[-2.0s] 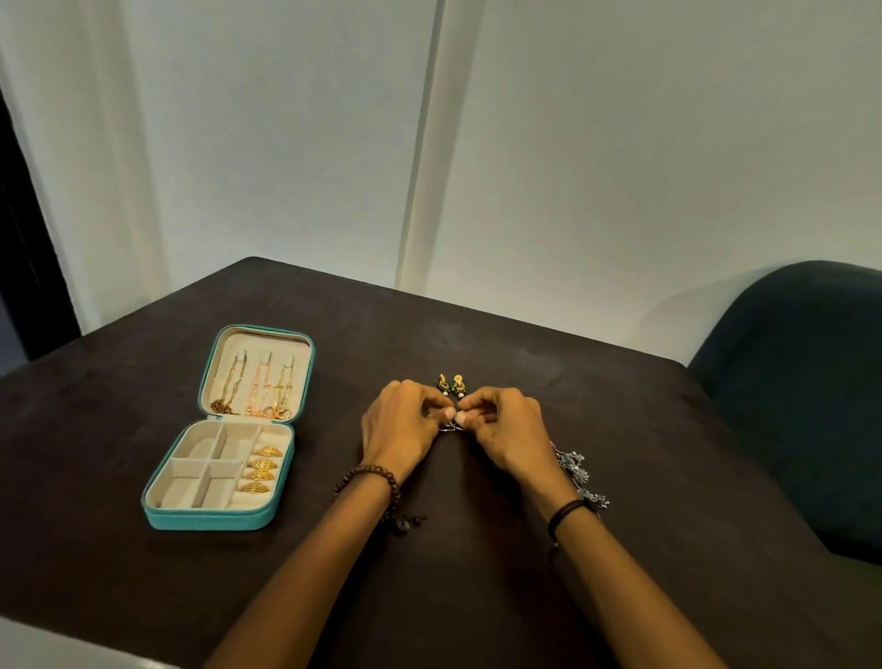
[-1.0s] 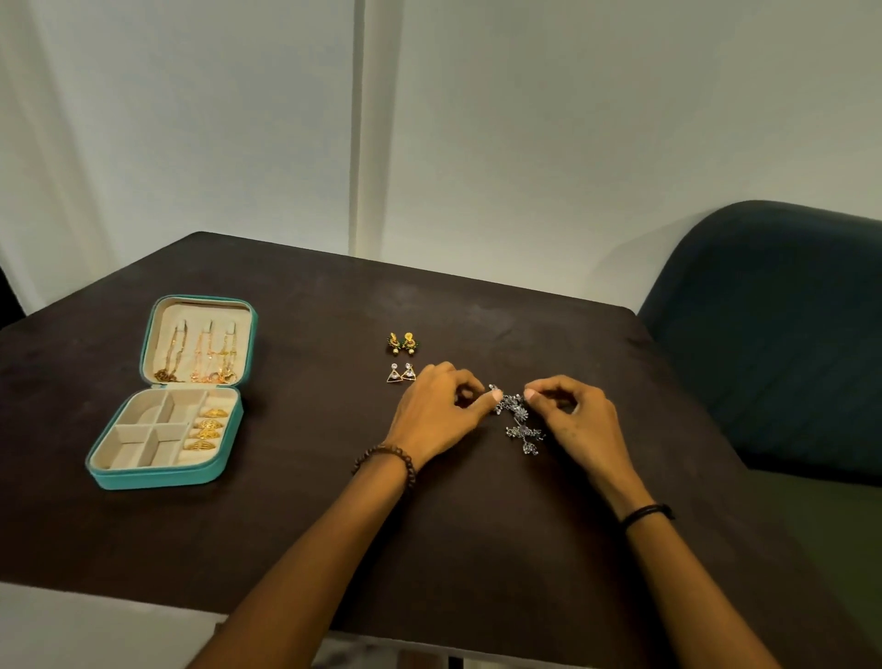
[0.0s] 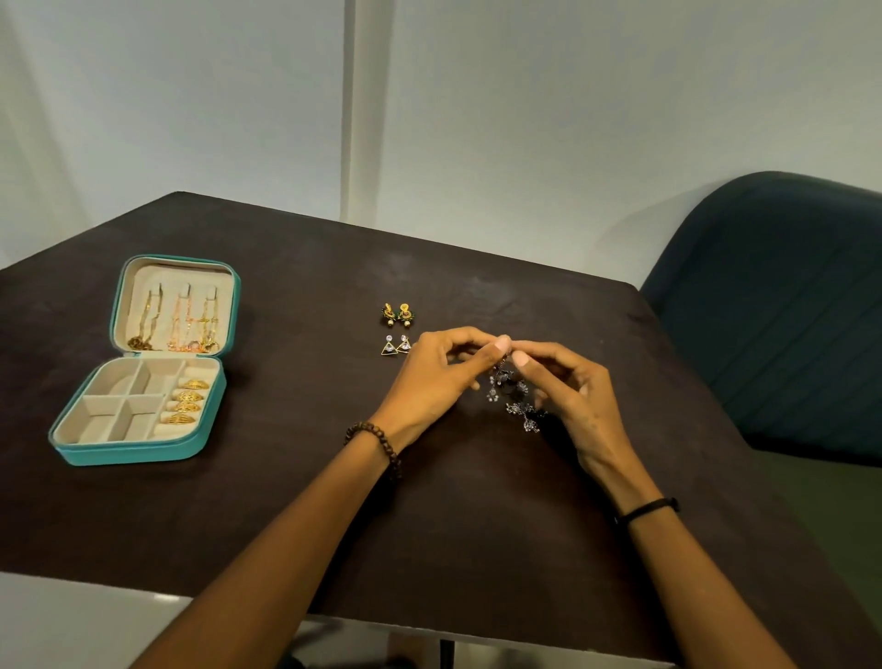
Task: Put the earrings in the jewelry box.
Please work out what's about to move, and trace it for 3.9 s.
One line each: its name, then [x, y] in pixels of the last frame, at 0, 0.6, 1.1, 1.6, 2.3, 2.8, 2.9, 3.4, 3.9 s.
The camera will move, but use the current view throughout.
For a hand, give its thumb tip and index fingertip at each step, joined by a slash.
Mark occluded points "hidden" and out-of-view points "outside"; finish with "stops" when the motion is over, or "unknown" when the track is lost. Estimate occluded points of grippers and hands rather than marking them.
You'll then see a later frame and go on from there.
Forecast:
long silver dangle earring: [495, 381] [490, 375] [458, 360] [468, 368] [475, 390] [480, 411] [481, 410] [479, 390] [480, 394]
long silver dangle earring: [513, 382] [513, 382] [513, 382] [513, 382] [528, 365] [524, 358] [525, 362] [500, 374] [505, 378]
left hand: [504, 342]/[507, 348] [494, 334]/[486, 348] [473, 324]/[473, 323] [483, 330]/[482, 328] [500, 349]/[499, 351] [525, 376]/[525, 375] [524, 372]/[524, 375] [502, 343]/[512, 346] [505, 342]/[515, 353]
right hand: [522, 361]/[512, 347] [537, 349]/[531, 343] [524, 374]/[520, 362] [527, 367]/[523, 361] [544, 345]/[541, 331] [539, 345]/[534, 329] [535, 346]/[530, 331] [517, 354]/[517, 337] [509, 362]/[516, 320]

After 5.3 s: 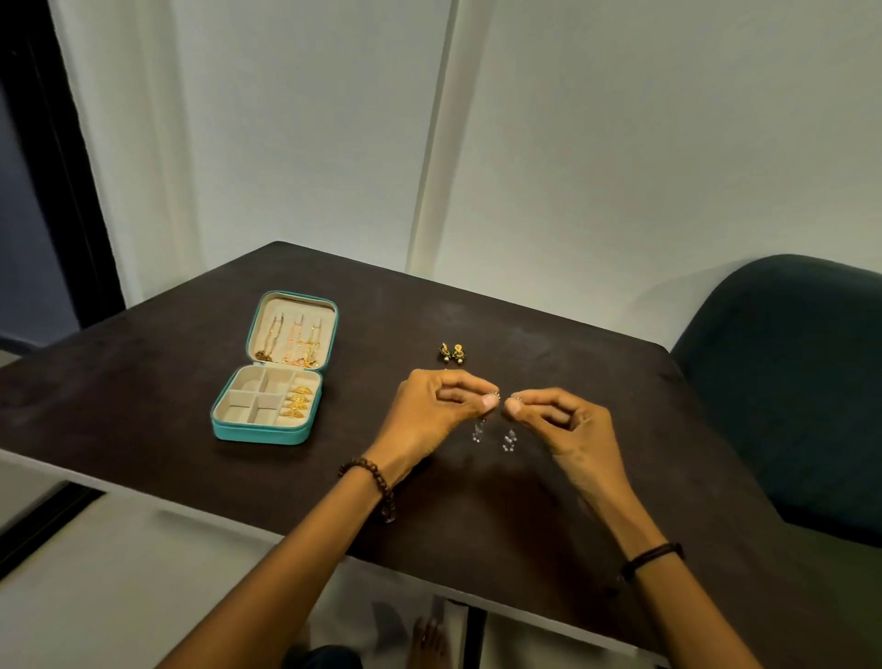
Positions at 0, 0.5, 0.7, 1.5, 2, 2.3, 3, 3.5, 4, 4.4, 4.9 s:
long silver dangle earring: [480, 428] [436, 465] [436, 445] [440, 419] stops
long silver dangle earring: [509, 433] [454, 468] [455, 447] [455, 420] stops
silver dangle earring with bead clusters: [548, 426] [548, 426] [548, 426] [548, 426] [548, 426] [548, 426] [561, 447] [550, 441] [551, 442] [559, 442] [556, 451]
silver dangle earring with bead clusters: [562, 447] [562, 447] [562, 447] [562, 447] [562, 447] [562, 447] [569, 453] [580, 454] [592, 455] [601, 456] [591, 462]
left hand: [499, 404]/[495, 393] [446, 435]/[446, 429] [447, 412]/[446, 412] [432, 386]/[434, 388] [499, 420]/[507, 420] [527, 442]/[532, 426] [557, 432]/[559, 426] [551, 427]/[558, 418] [556, 428]/[556, 421] [553, 418]/[557, 414] [552, 423]/[559, 422]
right hand: [510, 410]/[513, 401] [460, 432]/[458, 434] [460, 414]/[459, 418] [466, 395]/[465, 399] [555, 420]/[550, 420] [588, 440]/[586, 441] [577, 449]/[571, 440] [559, 445]/[557, 437] [560, 444]/[559, 440] [620, 425]/[614, 436] [600, 435]/[598, 429]

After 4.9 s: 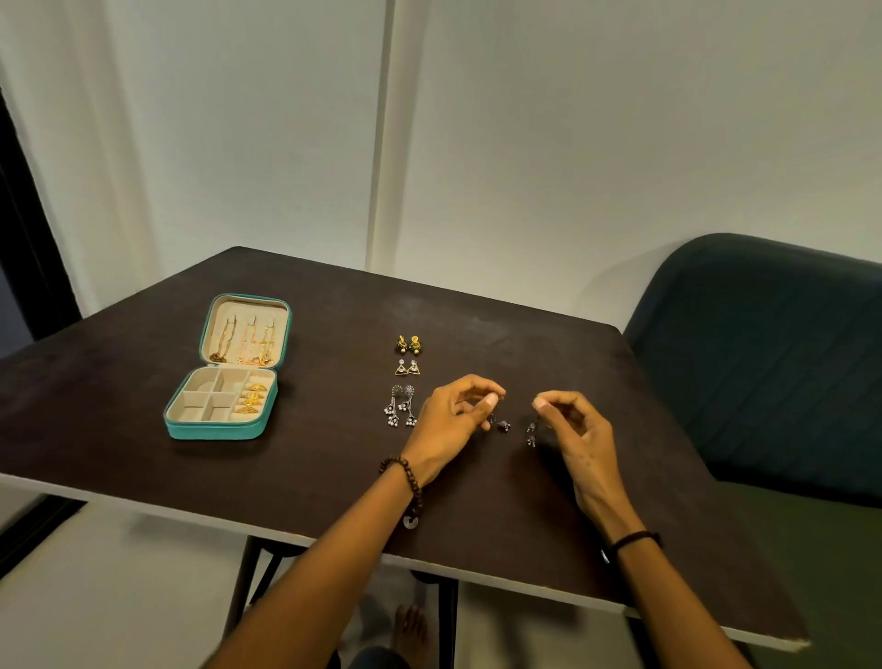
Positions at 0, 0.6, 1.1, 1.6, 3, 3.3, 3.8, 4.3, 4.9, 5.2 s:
silver dangle earring with bead clusters: [499, 422] [467, 454] [427, 459] [388, 446] [180, 363] [176, 362] [184, 373] [193, 378] stops
silver dangle earring with bead clusters: [532, 430] [503, 462] [440, 456] [420, 435] [206, 355] [195, 359] [201, 370] [202, 378] stops
left hand: [495, 397]/[502, 396] [471, 432]/[483, 416] [434, 445]/[444, 417] [404, 400]/[416, 386] [183, 336]/[189, 321] [175, 336]/[178, 324] [182, 356]/[187, 345] [182, 370]/[194, 355] [178, 368]/[180, 352] [181, 366]/[189, 355]
right hand: [539, 405]/[538, 400] [512, 438]/[511, 431] [461, 436]/[459, 422] [432, 410]/[427, 390] [216, 325]/[220, 320] [201, 324]/[208, 320] [204, 345]/[209, 339] [201, 365]/[201, 359] [214, 368]/[208, 364] [223, 368]/[213, 362]

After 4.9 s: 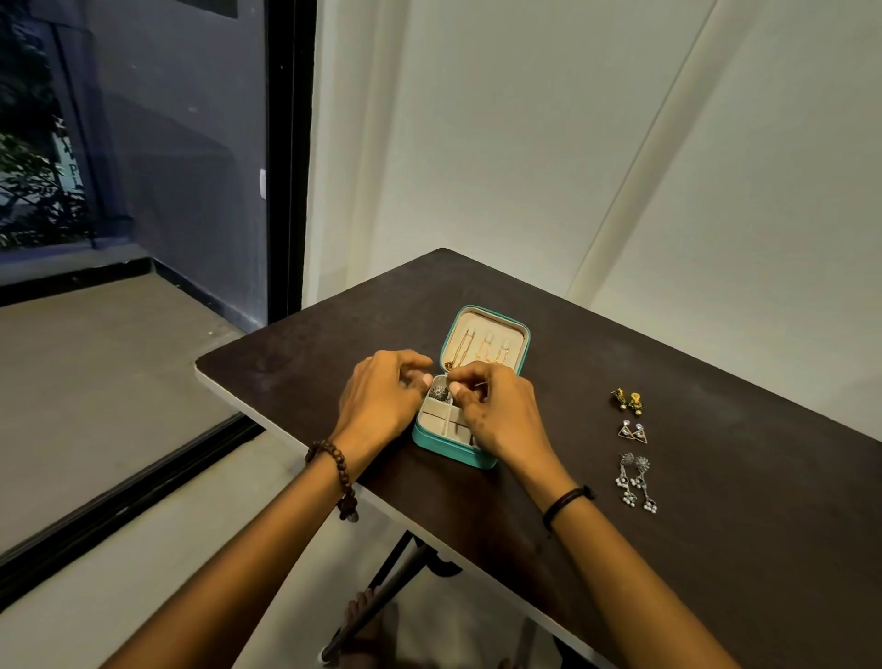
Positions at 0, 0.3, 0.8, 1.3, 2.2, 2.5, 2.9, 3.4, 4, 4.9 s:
long silver dangle earring: [626, 477] [626, 477] [626, 477] [626, 477] [629, 479] [639, 485] [647, 479] [697, 458] [667, 437] [493, 374]
long silver dangle earring: [644, 483] [644, 483] [644, 483] [644, 483] [647, 487] [653, 491] [689, 494] [743, 474] [701, 449] [506, 376]
left hand: [428, 373]/[429, 355] [438, 375]/[444, 364] [567, 434]/[578, 424] [597, 463]/[609, 457] [641, 448]/[643, 443] [658, 457]/[650, 451] [671, 445]/[674, 431] [707, 424]/[706, 404] [658, 372]/[672, 381] [499, 352]/[504, 333]
right hand: [459, 382]/[451, 375] [473, 386]/[464, 378] [578, 440]/[572, 436] [691, 506]/[683, 501] [653, 464]/[648, 458] [654, 464]/[647, 458] [703, 456]/[686, 449] [845, 423]/[739, 422] [811, 403]/[700, 406] [521, 353]/[521, 341]

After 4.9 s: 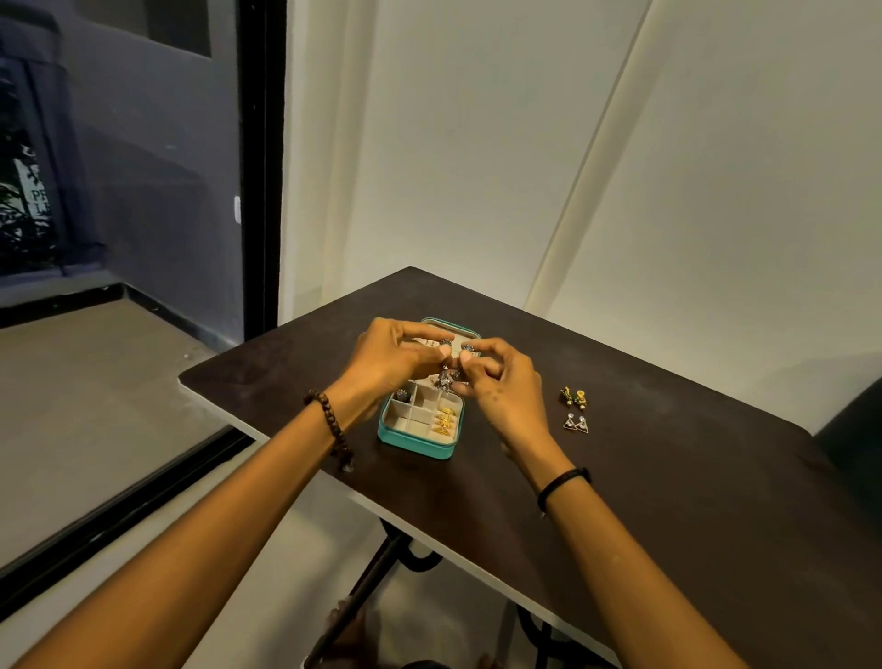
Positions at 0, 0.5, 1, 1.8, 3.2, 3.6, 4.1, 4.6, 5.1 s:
small triangular silver earring: [571, 422] [571, 422] [571, 422] [571, 422] [571, 422] [571, 422] [571, 422] [572, 418] [557, 407]
long silver dangle earring: [442, 375] [422, 391] [422, 396] stops
long silver dangle earring: [453, 377] [431, 392] [428, 398] stops
left hand: [447, 356]/[451, 340] [426, 370]/[431, 355] [420, 379]/[420, 367] [418, 415]/[397, 416] [414, 418]/[406, 415] [448, 407]/[436, 390] [553, 434]/[551, 425] [578, 405]/[565, 399] [566, 404]/[561, 399]
right hand: [465, 356]/[466, 346] [443, 371]/[441, 364] [434, 382]/[428, 372] [436, 385]/[412, 376] [424, 388]/[413, 385] [464, 397]/[458, 388] [589, 434]/[583, 427] [579, 410]/[579, 412] [580, 414]/[579, 417]

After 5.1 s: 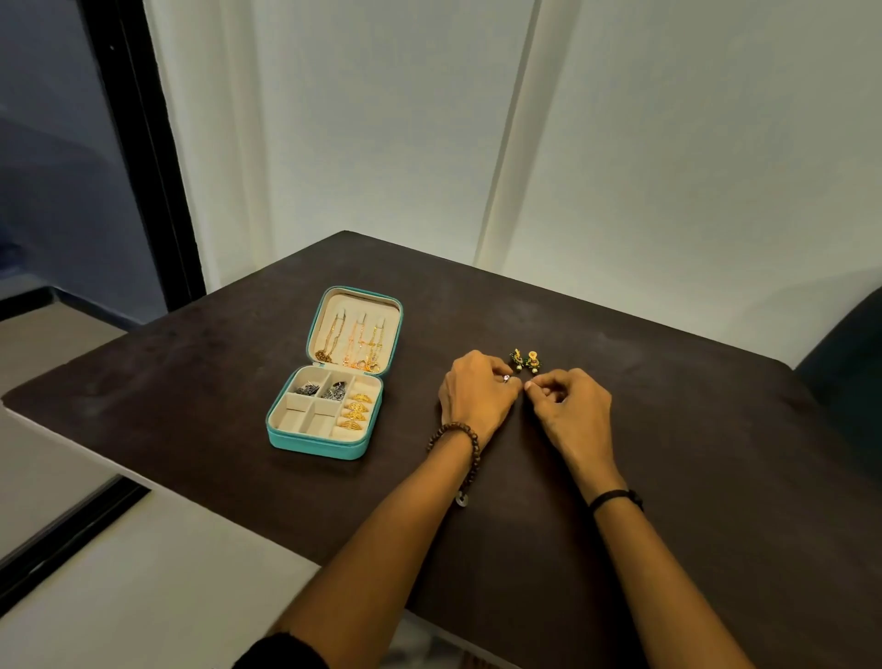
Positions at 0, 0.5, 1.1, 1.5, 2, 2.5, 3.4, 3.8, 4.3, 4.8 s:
small triangular silver earring: [506, 378] [511, 406] [520, 449] [527, 488] [512, 473] [492, 450] [286, 414] [269, 413] hidden hidden
small triangular silver earring: hidden hidden hidden [537, 485] [532, 478] [525, 466] [303, 415] [286, 414] hidden hidden
left hand: [513, 373]/[509, 368] [512, 369]/[517, 367] [537, 425]/[539, 409] [528, 470]/[531, 448] [532, 481]/[536, 450] [460, 391]/[506, 404] [284, 391]/[285, 372] [269, 385]/[271, 371] [301, 410]/[304, 390] [374, 402]/[380, 376]
right hand: [533, 383]/[531, 386] [535, 384]/[527, 388] [545, 428]/[536, 428] [543, 473]/[533, 464] [545, 482]/[538, 459] [607, 409]/[528, 424] [302, 409]/[301, 382] [293, 411]/[281, 393] [327, 404]/[320, 390] [402, 417]/[395, 403]

